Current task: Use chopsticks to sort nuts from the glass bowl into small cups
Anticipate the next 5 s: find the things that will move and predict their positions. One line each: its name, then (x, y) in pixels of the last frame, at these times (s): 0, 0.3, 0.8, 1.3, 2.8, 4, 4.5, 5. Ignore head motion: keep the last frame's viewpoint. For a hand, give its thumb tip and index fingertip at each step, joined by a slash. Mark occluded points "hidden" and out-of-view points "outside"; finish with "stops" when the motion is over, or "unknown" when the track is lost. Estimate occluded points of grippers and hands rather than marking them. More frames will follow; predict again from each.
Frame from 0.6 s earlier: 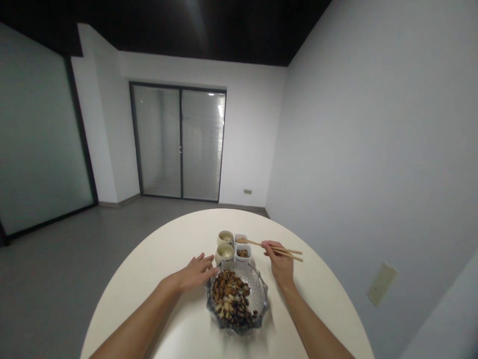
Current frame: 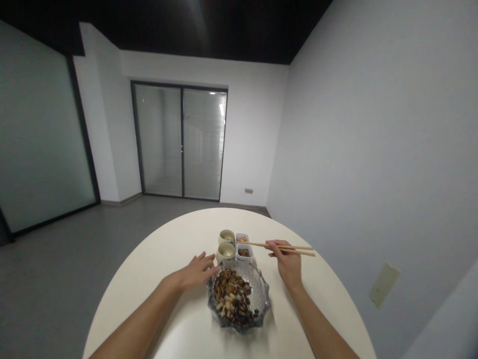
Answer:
pair of wooden chopsticks: (278, 247) (269, 257) (263, 262) (262, 262) (280, 250) (263, 259) (262, 261) (267, 257)
right hand: (270, 242)/(269, 243) (263, 253)/(263, 255) (254, 261)/(253, 262) (253, 261)/(252, 262) (271, 246)/(270, 245) (253, 257)/(254, 259) (251, 259)/(252, 261) (258, 254)/(258, 256)

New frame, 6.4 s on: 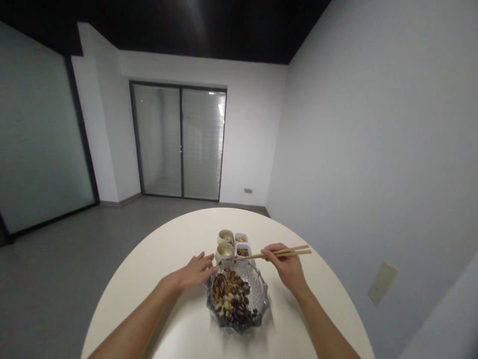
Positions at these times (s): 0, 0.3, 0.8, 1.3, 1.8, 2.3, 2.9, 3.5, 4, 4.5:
pair of wooden chopsticks: (273, 253) (278, 250) (278, 250) (269, 255) (271, 258) (270, 258) (271, 257) (271, 259) (267, 262) (272, 257)
right hand: (264, 250)/(265, 251) (269, 245)/(269, 247) (269, 246)/(269, 247) (259, 253)/(260, 256) (260, 256)/(260, 257) (261, 255)/(262, 255) (262, 255)/(262, 255) (259, 258)/(258, 259) (256, 263)/(255, 262) (262, 255)/(261, 255)

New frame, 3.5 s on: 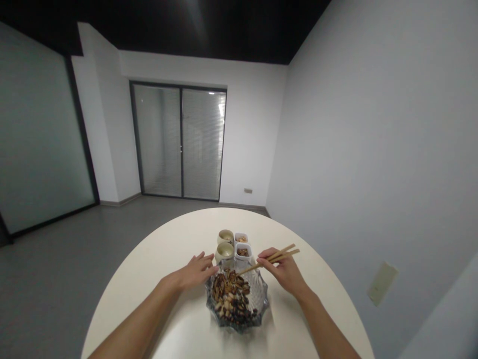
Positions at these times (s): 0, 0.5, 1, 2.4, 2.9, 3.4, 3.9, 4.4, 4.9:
pair of wooden chopsticks: (270, 259) (266, 262) (272, 257) (283, 248) (268, 258) (258, 264) (267, 257) (272, 254) (271, 255)
right hand: (259, 259)/(258, 259) (256, 263)/(255, 262) (262, 255)/(261, 255) (274, 244)/(275, 244) (258, 254)/(258, 255) (248, 262)/(249, 263) (259, 254)/(260, 254) stops

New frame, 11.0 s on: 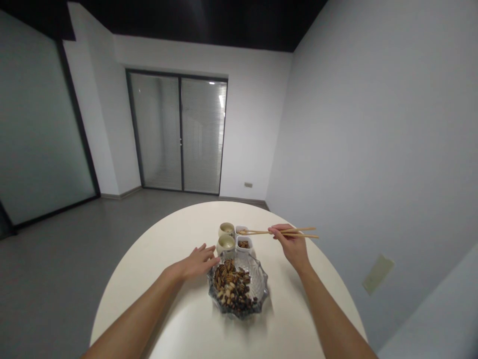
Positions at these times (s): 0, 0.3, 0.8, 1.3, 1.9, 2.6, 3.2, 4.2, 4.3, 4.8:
pair of wooden chopsticks: (279, 232) (274, 230) (276, 232) (262, 254) (260, 258) (272, 247) stops
right hand: (272, 229)/(271, 229) (266, 226)/(265, 227) (272, 227)/(272, 229) (255, 251)/(256, 253) (252, 256)/(253, 255) (262, 245)/(261, 244) (261, 246)/(260, 245) (261, 244)/(260, 243) stops

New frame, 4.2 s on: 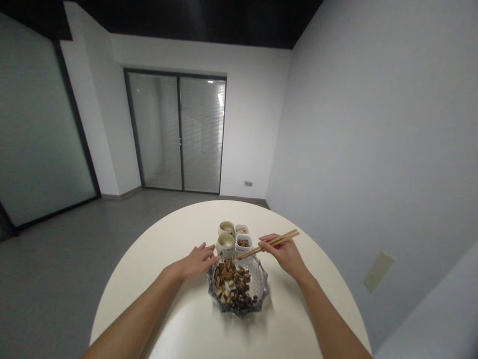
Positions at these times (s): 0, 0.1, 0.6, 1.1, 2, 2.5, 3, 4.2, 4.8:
pair of wooden chopsticks: (270, 244) (270, 244) (270, 243) (267, 244) (252, 220) (253, 225) (272, 241) (275, 247) (270, 250)
right hand: (260, 243)/(259, 241) (260, 241)/(259, 241) (261, 240)/(260, 240) (260, 241)/(259, 240) (243, 218)/(242, 219) (243, 223)/(243, 223) (261, 235)/(260, 239) (270, 239)/(270, 242) (263, 244)/(266, 251)

